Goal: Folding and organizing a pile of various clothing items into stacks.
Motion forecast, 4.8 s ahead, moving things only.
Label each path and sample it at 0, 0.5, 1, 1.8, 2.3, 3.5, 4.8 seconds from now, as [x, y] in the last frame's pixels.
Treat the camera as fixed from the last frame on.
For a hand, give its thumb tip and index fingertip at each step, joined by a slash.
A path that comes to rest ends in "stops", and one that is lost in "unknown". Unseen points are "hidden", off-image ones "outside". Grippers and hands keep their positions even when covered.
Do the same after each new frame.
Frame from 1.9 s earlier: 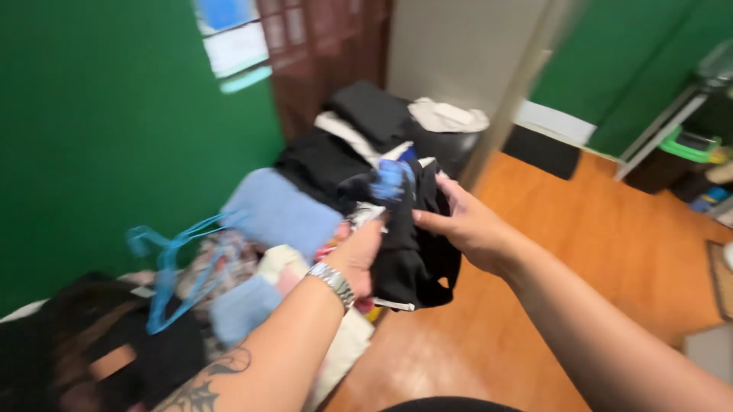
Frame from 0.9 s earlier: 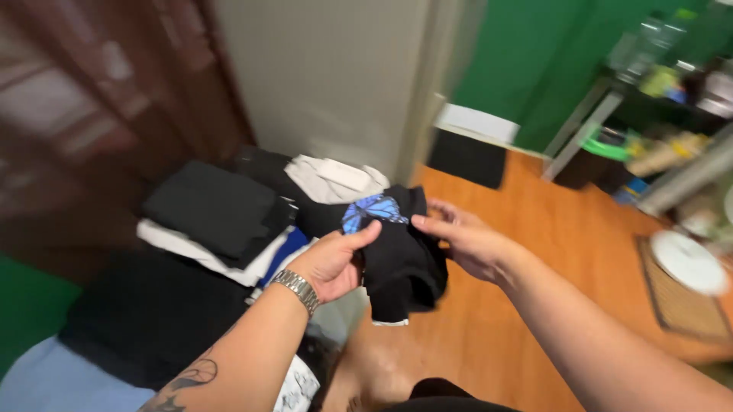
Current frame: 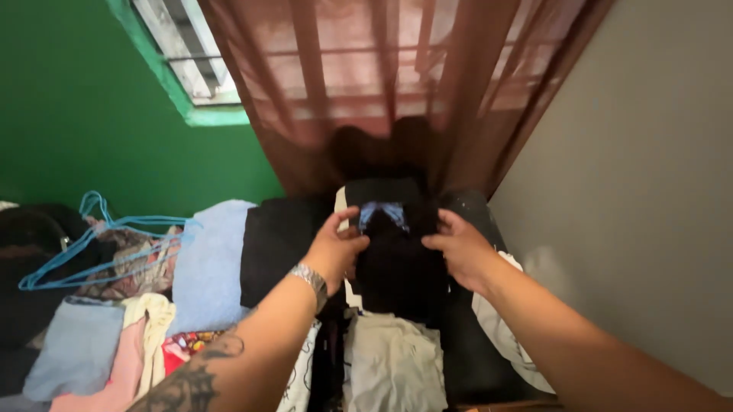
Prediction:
black shirt with blue butterfly print: [399, 254] [393, 217] [393, 198] [410, 205] [397, 227] hidden hidden
left hand: [366, 243]/[358, 214] [370, 207]/[348, 176] [396, 196]/[375, 165] [409, 215]/[393, 181] [368, 261]/[349, 226] outside outside
right hand: [426, 240]/[432, 212] [416, 206]/[425, 171] [399, 187]/[409, 170] [412, 206]/[425, 187] [404, 268]/[416, 245] outside outside

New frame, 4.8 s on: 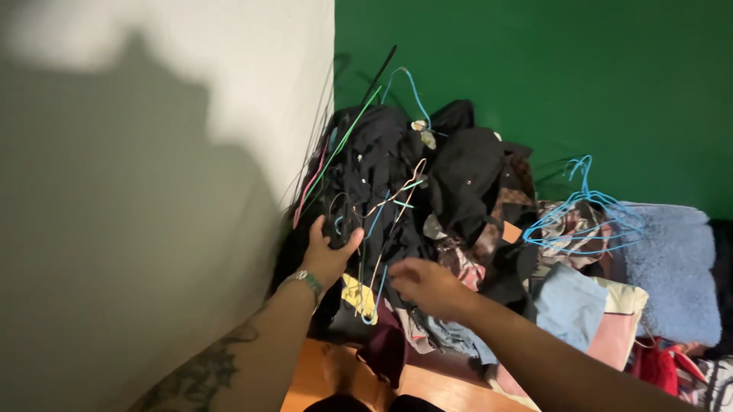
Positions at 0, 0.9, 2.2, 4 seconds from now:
beige wire hanger: [395, 206] [421, 203] [531, 197] hidden
black garment on a blue hanger: [369, 177] [387, 167] [395, 171] [463, 177]
left hand: [360, 235]/[326, 215] [397, 188]/[358, 182] [459, 206]/[457, 213] [360, 220]/[328, 198]
right hand: [394, 283]/[390, 276] [412, 244]/[406, 237] [525, 205]/[533, 203] [552, 167]/[568, 167]

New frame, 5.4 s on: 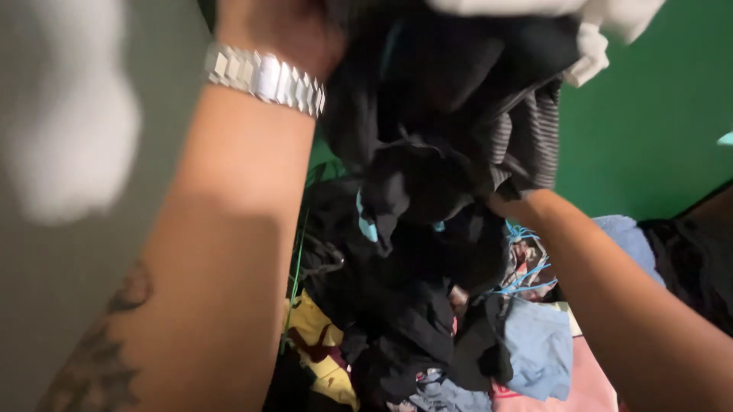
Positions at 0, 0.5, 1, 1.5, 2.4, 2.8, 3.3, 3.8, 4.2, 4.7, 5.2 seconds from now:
small white shirt: [573, 17] [402, 209] [425, 174] [479, 109] [431, 118] [410, 219] [412, 187] [408, 181] [425, 174] [656, 324] outside
dark grey garment with red label: [458, 97] [350, 182] [388, 252] [388, 252] [388, 252] [388, 252] [388, 252] [388, 252] [388, 252] [388, 252] hidden
left hand: outside [335, 204]/[318, 182] [352, 98]/[354, 124] [496, 49]/outside [301, 92]/[340, 105] [312, 111]/[337, 115] [298, 112]/[298, 118] [304, 115]/[300, 100] [309, 109]/[314, 88] outside outside
right hand: [492, 164]/[483, 144] [446, 202]/[452, 192] [500, 146]/[494, 145] outside [585, 41]/[504, 62] [507, 119]/[497, 126] [545, 118]/[546, 101] [517, 148]/[524, 143] [559, 105]/[543, 103] outside outside

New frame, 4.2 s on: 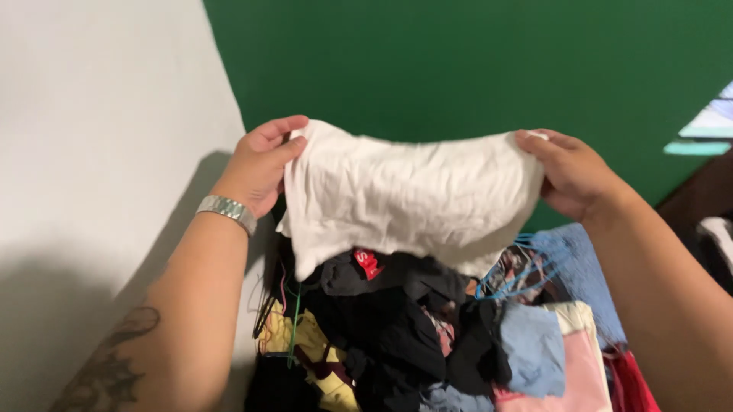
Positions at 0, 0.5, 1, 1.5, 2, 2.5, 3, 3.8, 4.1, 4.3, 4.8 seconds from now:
small white shirt: [410, 197] [635, 324] outside outside outside outside outside outside outside outside outside
left hand: [304, 141]/[307, 123] [728, 271]/outside outside outside outside outside outside outside outside outside/[730, 210] outside
right hand: [523, 133]/[510, 132] outside/[709, 212] outside outside outside outside outside outside outside outside outside

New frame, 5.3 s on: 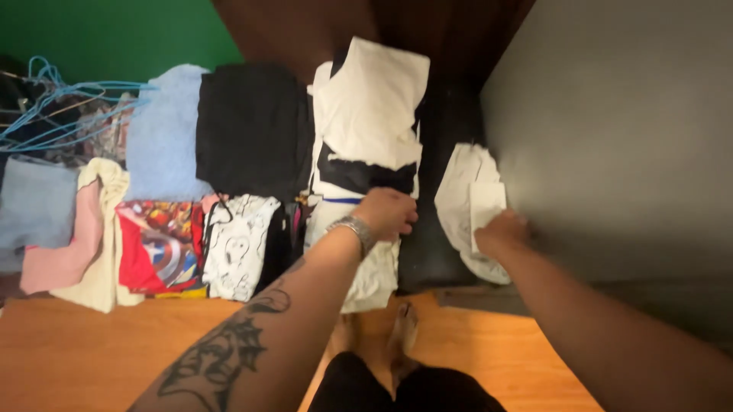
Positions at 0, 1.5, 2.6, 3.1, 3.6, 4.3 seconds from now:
light grey boxer briefs: [460, 208] [444, 244] [433, 271] [438, 277] [447, 283] [450, 320]
left hand: [416, 202]/[417, 209] [482, 215]/[512, 233] [437, 379]/[448, 349] outside/[364, 296] outside [428, 354]/[371, 306]
right hand: [467, 222]/[485, 205] [481, 262]/[445, 268] [623, 293]/[581, 274] [634, 339]/[585, 276] [681, 367]/[598, 324] [543, 397]/[524, 370]

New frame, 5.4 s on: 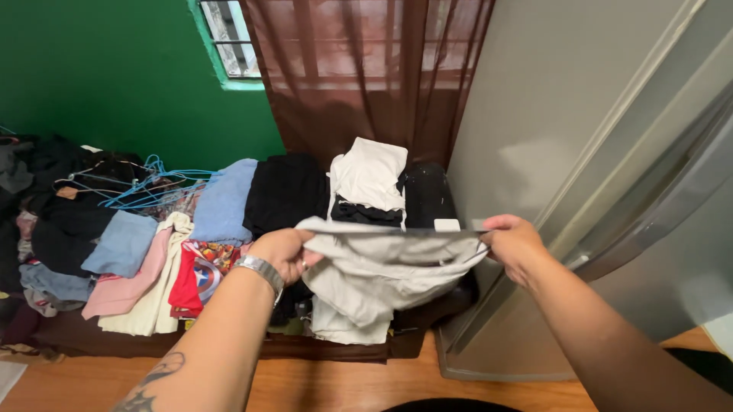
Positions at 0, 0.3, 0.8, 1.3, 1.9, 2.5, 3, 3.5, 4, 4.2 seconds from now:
light grey boxer briefs: [384, 269] [389, 277] [397, 282] [404, 277] [402, 268] [416, 252] [417, 228] [403, 268] [394, 282] [378, 294]
left hand: [312, 236]/[318, 237] [317, 259]/[301, 258] [319, 226]/[321, 235] [318, 251]/[324, 234] [312, 224]/[310, 219] [328, 217]/[345, 218] [418, 192]/[419, 187] [372, 197]/[390, 199] [360, 285]/[367, 265] [334, 308]/[328, 294]
right hand: [483, 238]/[483, 228] [496, 237]/[495, 227] [499, 242]/[489, 244] [505, 249]/[480, 238] [492, 251]/[492, 263] [495, 204]/[501, 204] [429, 194]/[412, 183] [446, 228]/[447, 216] [410, 245]/[396, 243] [389, 266]/[375, 254]

